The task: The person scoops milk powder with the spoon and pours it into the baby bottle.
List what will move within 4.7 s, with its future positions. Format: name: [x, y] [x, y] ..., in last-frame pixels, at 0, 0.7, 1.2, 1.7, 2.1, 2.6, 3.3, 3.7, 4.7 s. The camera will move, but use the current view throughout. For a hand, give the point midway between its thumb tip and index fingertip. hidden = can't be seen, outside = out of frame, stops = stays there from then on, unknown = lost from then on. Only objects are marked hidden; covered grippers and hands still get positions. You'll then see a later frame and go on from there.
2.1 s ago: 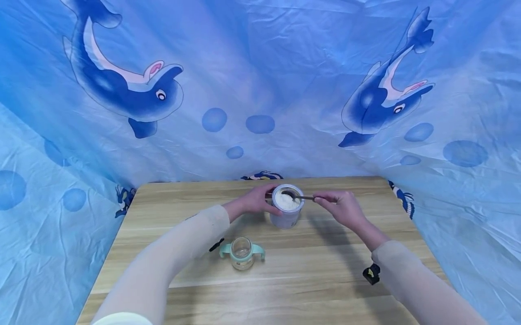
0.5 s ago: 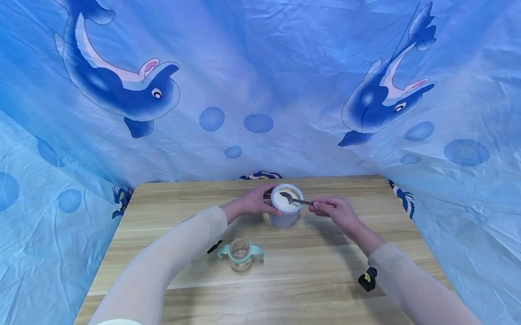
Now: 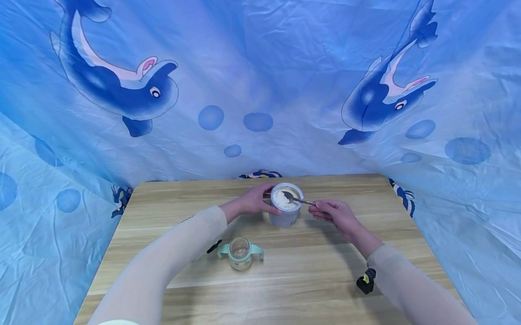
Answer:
long-handled metal spoon: [306, 202] [307, 201] [306, 201] [306, 201] [305, 201] [306, 198] [294, 194] [279, 203] [267, 221]
right hand: [310, 205] [315, 206] [314, 205] [313, 206] [313, 205] [315, 202] [304, 199] [291, 207] [279, 223]

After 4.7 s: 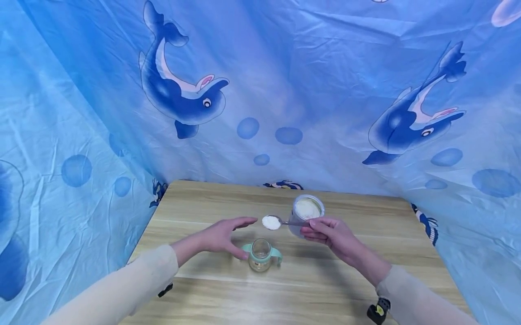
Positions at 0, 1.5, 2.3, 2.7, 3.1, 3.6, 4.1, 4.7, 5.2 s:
long-handled metal spoon: [292, 224] [285, 238] [285, 240] [284, 241] [283, 241] [283, 241] [281, 244] stops
left hand: [247, 240] [255, 252] [258, 256] stops
right hand: [304, 227] [296, 239] [295, 240] [293, 241] [290, 241] [288, 242] [285, 245] [284, 250] [288, 249]

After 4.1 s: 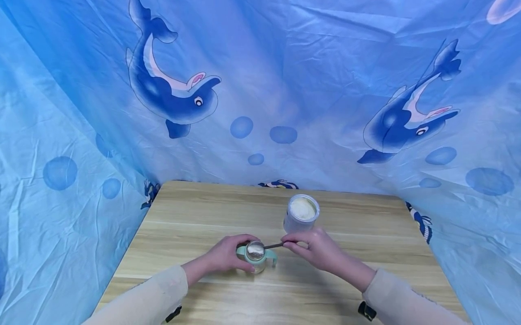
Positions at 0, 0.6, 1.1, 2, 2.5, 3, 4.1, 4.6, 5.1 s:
long-handled metal spoon: [275, 246] [275, 249] [276, 248] [278, 245] [278, 243] [277, 242] [300, 216] [328, 201] [327, 202]
left hand: [254, 259] [254, 258] [254, 258] [253, 258] [253, 258] [253, 258] [252, 233] [278, 212] [290, 206]
right hand: [279, 247] [279, 253] [282, 251] [287, 248] [287, 243] [285, 243] [311, 218] [339, 204] [335, 205]

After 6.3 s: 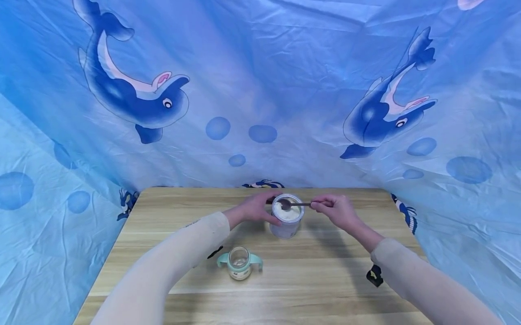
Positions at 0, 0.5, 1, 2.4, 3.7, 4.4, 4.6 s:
long-handled metal spoon: [304, 204] [302, 208] [303, 211] stops
right hand: [308, 206] [308, 209] [310, 214] [308, 221] [310, 219] [313, 221] [314, 220]

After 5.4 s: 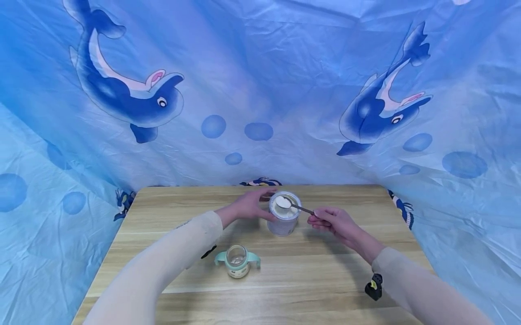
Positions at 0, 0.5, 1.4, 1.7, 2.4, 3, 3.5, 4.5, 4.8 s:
long-handled metal spoon: [302, 209] [295, 206] [270, 224] [264, 233] [261, 244] [260, 244] [259, 244] [255, 242] [253, 242]
left hand: [273, 205] [260, 205] [223, 232] [220, 243] [226, 256] [229, 259] stops
right hand: [310, 215] [304, 211] [280, 227] [275, 236] [273, 245] [269, 245] [268, 243] [262, 239] [260, 239]

